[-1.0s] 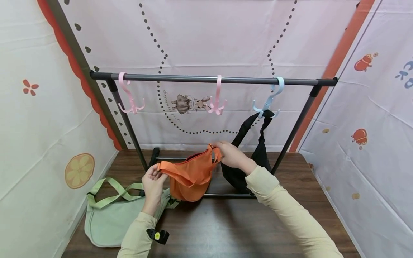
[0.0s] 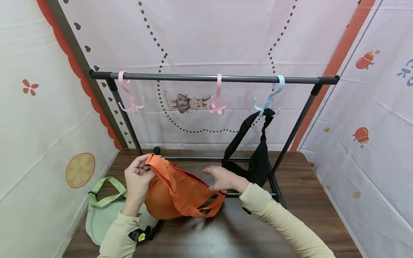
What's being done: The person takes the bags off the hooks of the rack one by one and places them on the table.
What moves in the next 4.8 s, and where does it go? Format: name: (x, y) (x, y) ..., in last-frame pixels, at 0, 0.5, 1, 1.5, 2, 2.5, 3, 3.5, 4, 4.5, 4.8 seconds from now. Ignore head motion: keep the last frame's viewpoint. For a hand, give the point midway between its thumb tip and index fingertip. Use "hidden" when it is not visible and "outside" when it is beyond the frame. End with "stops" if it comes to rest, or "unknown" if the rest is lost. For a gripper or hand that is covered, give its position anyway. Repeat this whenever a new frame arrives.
orange shoulder bag: (178, 193) (177, 198) (195, 204) (205, 211) (204, 215) (204, 218) stops
left hand: (154, 161) (147, 164) (150, 174) (156, 186) (156, 190) (157, 191) (159, 191) (157, 192) (156, 193) (155, 178) (166, 168)
right hand: (202, 180) (206, 191) (225, 191) (233, 198) (232, 203) (229, 202) (224, 197) (219, 196) (218, 199) (218, 192) (221, 188)

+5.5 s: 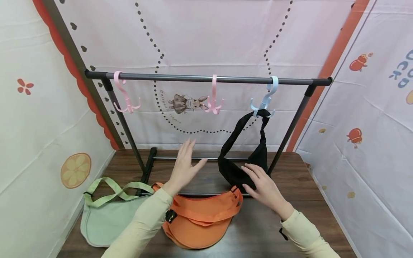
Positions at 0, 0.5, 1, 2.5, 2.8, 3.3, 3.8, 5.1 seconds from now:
black shoulder bag: (244, 177) (244, 177) (244, 177) (244, 177) (244, 177) (244, 177) (246, 176) (260, 166)
left hand: (198, 149) (221, 128) (242, 101) (274, 83) stops
right hand: (240, 176) (253, 174) (256, 173) (258, 160) (265, 140) (267, 115) (272, 114) (286, 90)

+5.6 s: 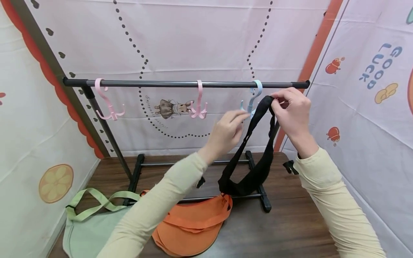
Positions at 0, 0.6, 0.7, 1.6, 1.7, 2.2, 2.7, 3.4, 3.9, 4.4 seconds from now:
black shoulder bag: (250, 182) (253, 187) (253, 187) (249, 191) (248, 191) (244, 204) (238, 200) (225, 180) (218, 177) (219, 180)
left hand: (243, 119) (217, 169) (216, 172) (216, 179) (216, 179) (212, 174) (207, 168) (188, 153) (180, 153) (178, 156)
right hand: (274, 95) (277, 97) (277, 97) (290, 114) (290, 119) (276, 144) (271, 159) (271, 180) (252, 178) (252, 177)

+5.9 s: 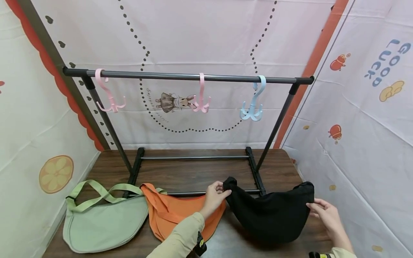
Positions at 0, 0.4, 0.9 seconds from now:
right hand: (307, 203) (299, 199) (294, 201)

